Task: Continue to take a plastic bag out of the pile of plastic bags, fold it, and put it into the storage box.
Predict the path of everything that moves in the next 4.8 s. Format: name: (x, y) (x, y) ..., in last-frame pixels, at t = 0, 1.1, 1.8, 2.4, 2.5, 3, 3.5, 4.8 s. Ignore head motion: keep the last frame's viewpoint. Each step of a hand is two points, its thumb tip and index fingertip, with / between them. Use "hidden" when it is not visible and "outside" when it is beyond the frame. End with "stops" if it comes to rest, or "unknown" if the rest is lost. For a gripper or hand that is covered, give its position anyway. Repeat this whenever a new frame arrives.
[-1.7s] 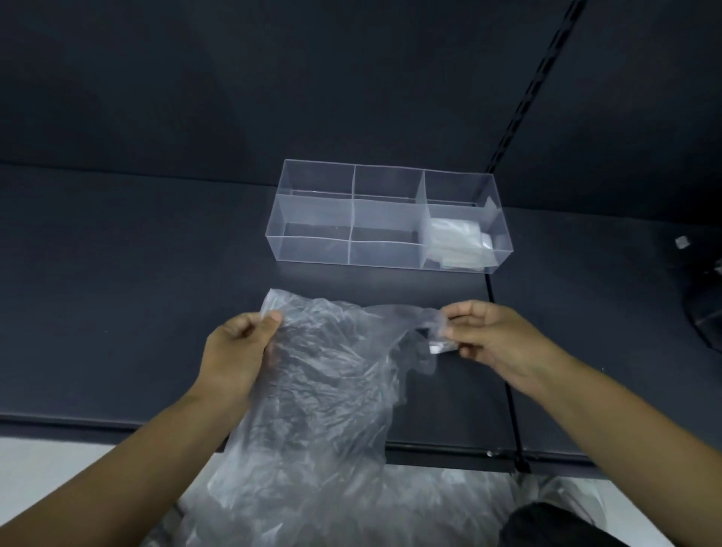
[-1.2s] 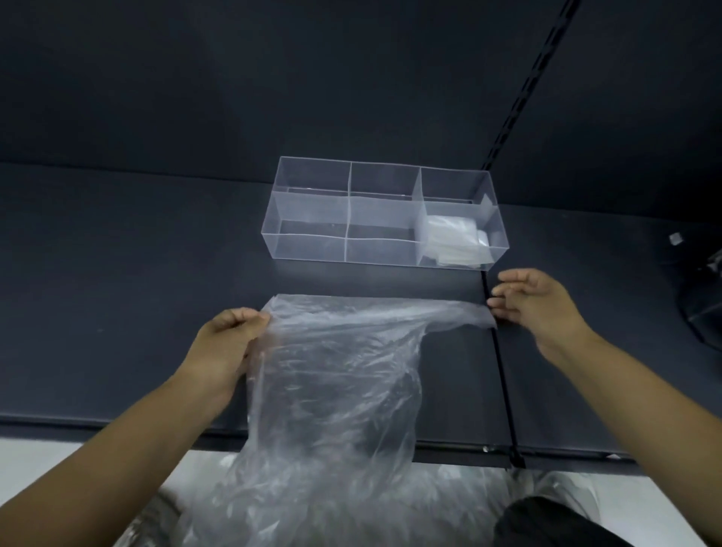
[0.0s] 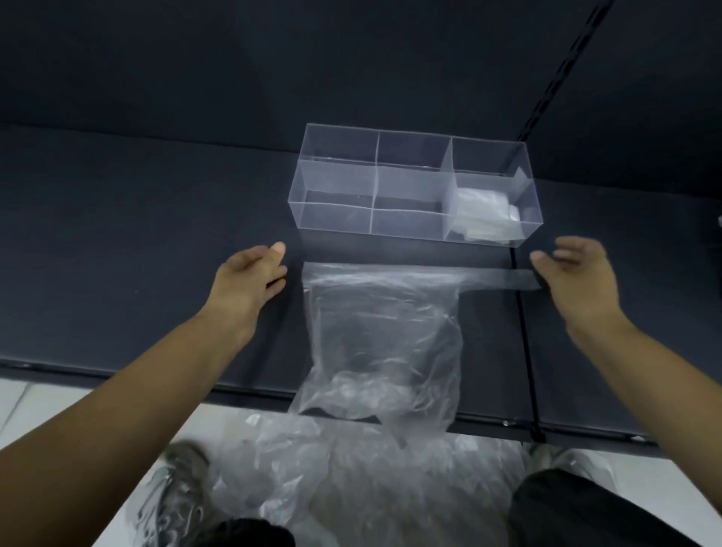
translucent plastic bag: (384, 336) (413, 336) (403, 326) (405, 333) (405, 333) (405, 333) (398, 330) (390, 309)
left hand: (281, 248)/(276, 252) (371, 390)/(365, 419) (312, 361)/(312, 346) (340, 416)/(325, 389) (330, 368)/(319, 366) (359, 345)/(338, 291) (359, 419)/(372, 407) (360, 337)/(341, 285)
right hand: (533, 251)/(549, 243) (494, 336)/(489, 365) (521, 413)/(531, 424) (578, 358)/(587, 346) (567, 326)/(570, 303) (464, 336)/(480, 293) (383, 447)/(377, 381) (500, 273)/(514, 266)

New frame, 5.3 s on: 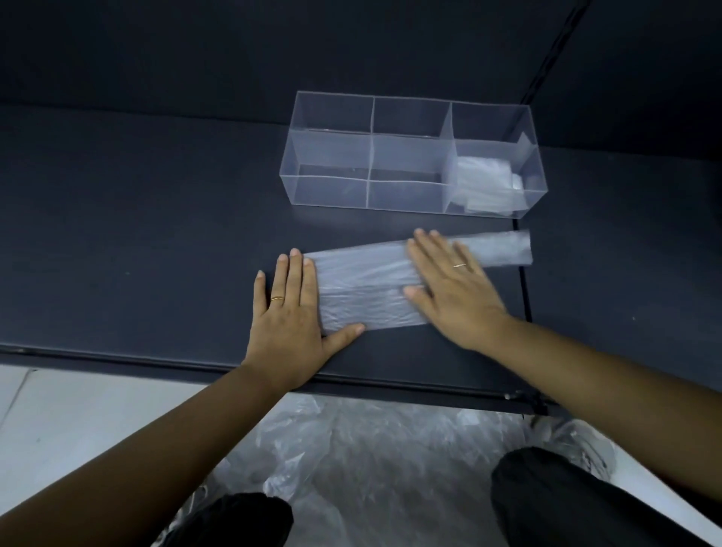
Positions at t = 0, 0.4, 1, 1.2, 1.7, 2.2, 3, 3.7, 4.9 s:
translucent plastic bag: (384, 284) (394, 281) (386, 286) (392, 278) (390, 278) (401, 277) (415, 310) (391, 306) (391, 298)
left hand: (361, 321)/(308, 260) (374, 344)/(357, 277) (357, 323)/(366, 304) (344, 312)/(356, 301) (310, 277)/(309, 256) (401, 340)/(379, 279) (492, 402)/(472, 309) (400, 301)/(426, 305) (377, 261)/(372, 272)
right hand: (407, 283)/(413, 237) (443, 328)/(446, 309) (401, 362)/(395, 288) (426, 298)/(420, 300) (431, 258)/(438, 271) (485, 248)/(479, 228) (511, 369)/(506, 359) (445, 382)/(423, 307) (410, 318)/(428, 318)

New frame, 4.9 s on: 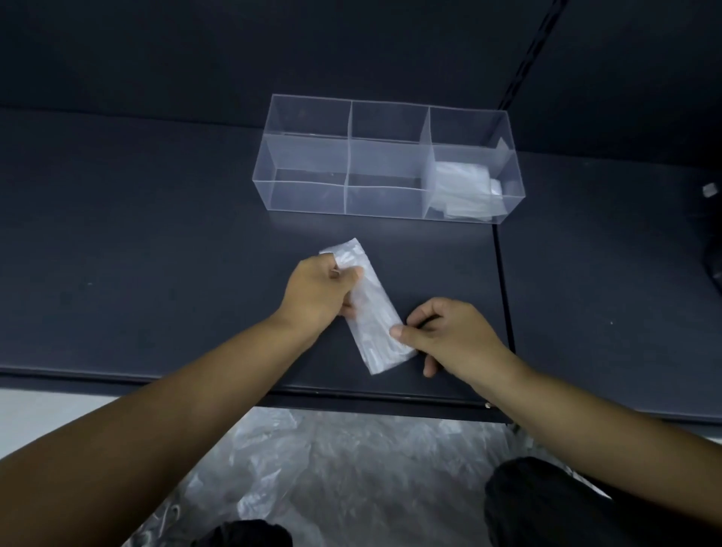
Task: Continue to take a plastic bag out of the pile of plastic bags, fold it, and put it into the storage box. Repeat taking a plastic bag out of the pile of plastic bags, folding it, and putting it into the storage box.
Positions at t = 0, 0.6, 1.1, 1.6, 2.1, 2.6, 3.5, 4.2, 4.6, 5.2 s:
translucent plastic bag: (370, 307) (368, 303) (361, 291) (365, 293) (360, 292) (411, 250) (466, 176) (465, 182) stops
translucent plastic bag: hidden hidden hidden hidden hidden hidden hidden hidden (363, 507) (440, 338)
left hand: (355, 268)/(351, 280) (385, 371)/(385, 321) (348, 280)/(356, 297) (360, 295)/(364, 261) (379, 321)/(337, 256) (398, 243)/(392, 236) (325, 354)/(314, 306) (302, 369)/(292, 314) (304, 372)/(293, 317) (348, 302)/(355, 316)
right hand: (389, 328)/(407, 328) (402, 339)/(411, 329) (376, 313)/(377, 292) (370, 294)/(379, 290) (375, 299)/(384, 296) (429, 251)/(441, 257) (485, 175)/(511, 163) (376, 497)/(357, 453) (353, 495)/(378, 492) (440, 240)/(422, 285)

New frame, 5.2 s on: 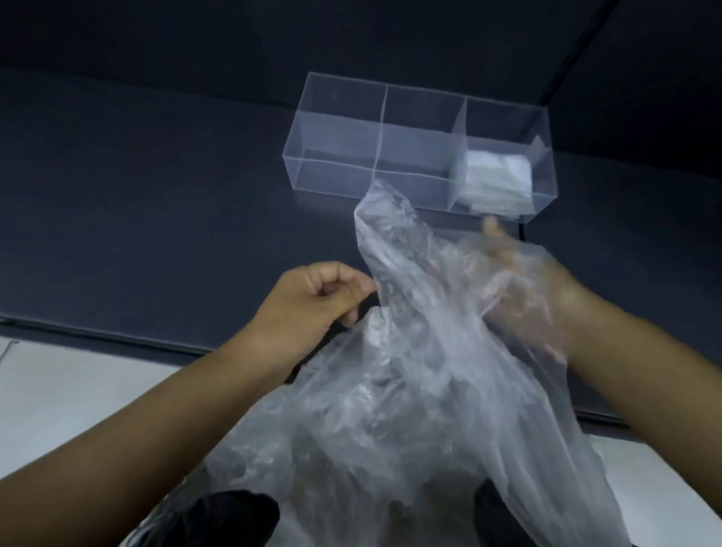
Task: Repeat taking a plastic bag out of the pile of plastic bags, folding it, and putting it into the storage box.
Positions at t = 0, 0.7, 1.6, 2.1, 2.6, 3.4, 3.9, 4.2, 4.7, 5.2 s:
translucent plastic bag: (463, 327) (444, 338) (390, 325) (429, 291) (366, 298) (337, 309) (343, 298) (350, 301) (351, 300) (334, 301)
left hand: (373, 283)/(379, 297) (415, 339)/(437, 347) (310, 235)/(310, 239) (318, 202)/(295, 178) (336, 205)/(338, 227) (289, 228)/(296, 240) (300, 213)/(303, 224) (292, 220)/(293, 229) (290, 223)/(295, 234) (271, 216)/(274, 222)
right hand: (471, 229)/(450, 271) (452, 260)/(442, 256) (455, 290)/(450, 280) (501, 204)/(524, 215) (553, 213)/(471, 203) (519, 242)/(493, 259) (497, 299)/(497, 299) (539, 227)/(526, 250) (562, 195)/(564, 232) (509, 269)/(508, 249)

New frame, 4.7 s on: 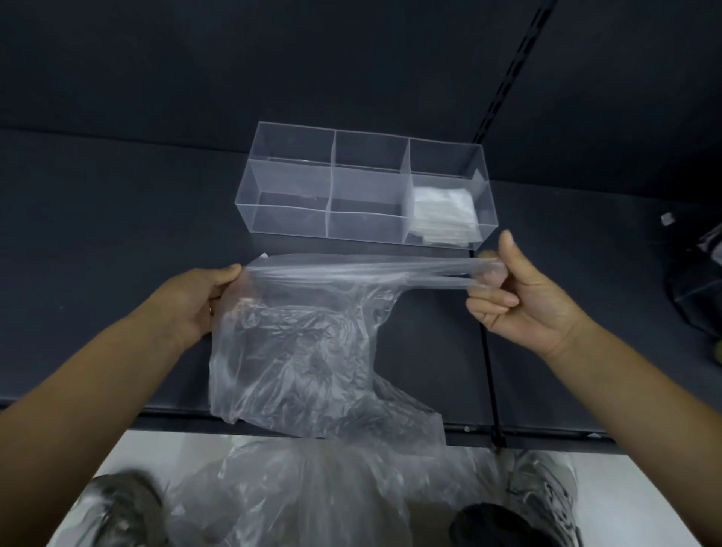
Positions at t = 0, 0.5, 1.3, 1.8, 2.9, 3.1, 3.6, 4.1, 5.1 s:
translucent plastic bag: (310, 344) (294, 346) (319, 317) (345, 318) (323, 341) (340, 336) (326, 334) (324, 346) (305, 326)
left hand: (247, 269)/(252, 279) (226, 263)/(230, 269) (234, 342)/(241, 348) (220, 357)/(228, 373) (287, 301)/(272, 257) (287, 309)/(262, 261) (293, 448)/(299, 377) (289, 439)/(306, 408) (215, 292)/(206, 321)
right hand: (495, 230)/(500, 264) (458, 300)/(456, 280) (416, 394)/(424, 397) (483, 358)/(487, 354) (311, 314)/(326, 268) (415, 293)/(442, 259) (336, 386)/(339, 331) (378, 422)/(385, 334) (430, 287)/(435, 295)

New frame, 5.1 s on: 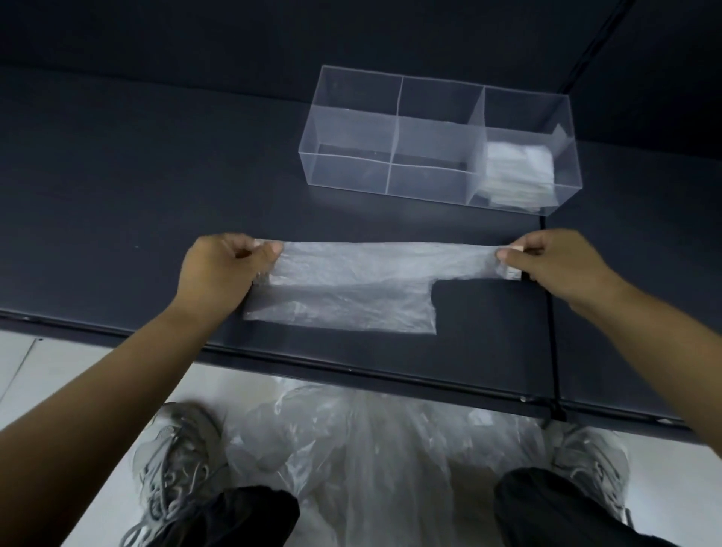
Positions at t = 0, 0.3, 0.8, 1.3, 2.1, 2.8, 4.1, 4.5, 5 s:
translucent plastic bag: (361, 282) (363, 283) (374, 278) (356, 285) (384, 289) (372, 280) (400, 279) (422, 320) (386, 286)
left hand: (277, 242)/(267, 269) (329, 273)/(326, 246) (348, 309)/(320, 254) (305, 313)/(258, 242) (359, 343)/(379, 310) (263, 265)/(268, 253) (375, 340)/(356, 289) (414, 364)/(413, 293) (436, 288)/(457, 280)
right hand: (494, 252)/(499, 260) (493, 249)/(500, 262) (327, 288)/(333, 239) (448, 282)/(459, 239) (394, 373)/(393, 301) (428, 264)/(435, 276) (498, 256)/(505, 259) (537, 358)/(537, 345) (461, 304)/(427, 265)

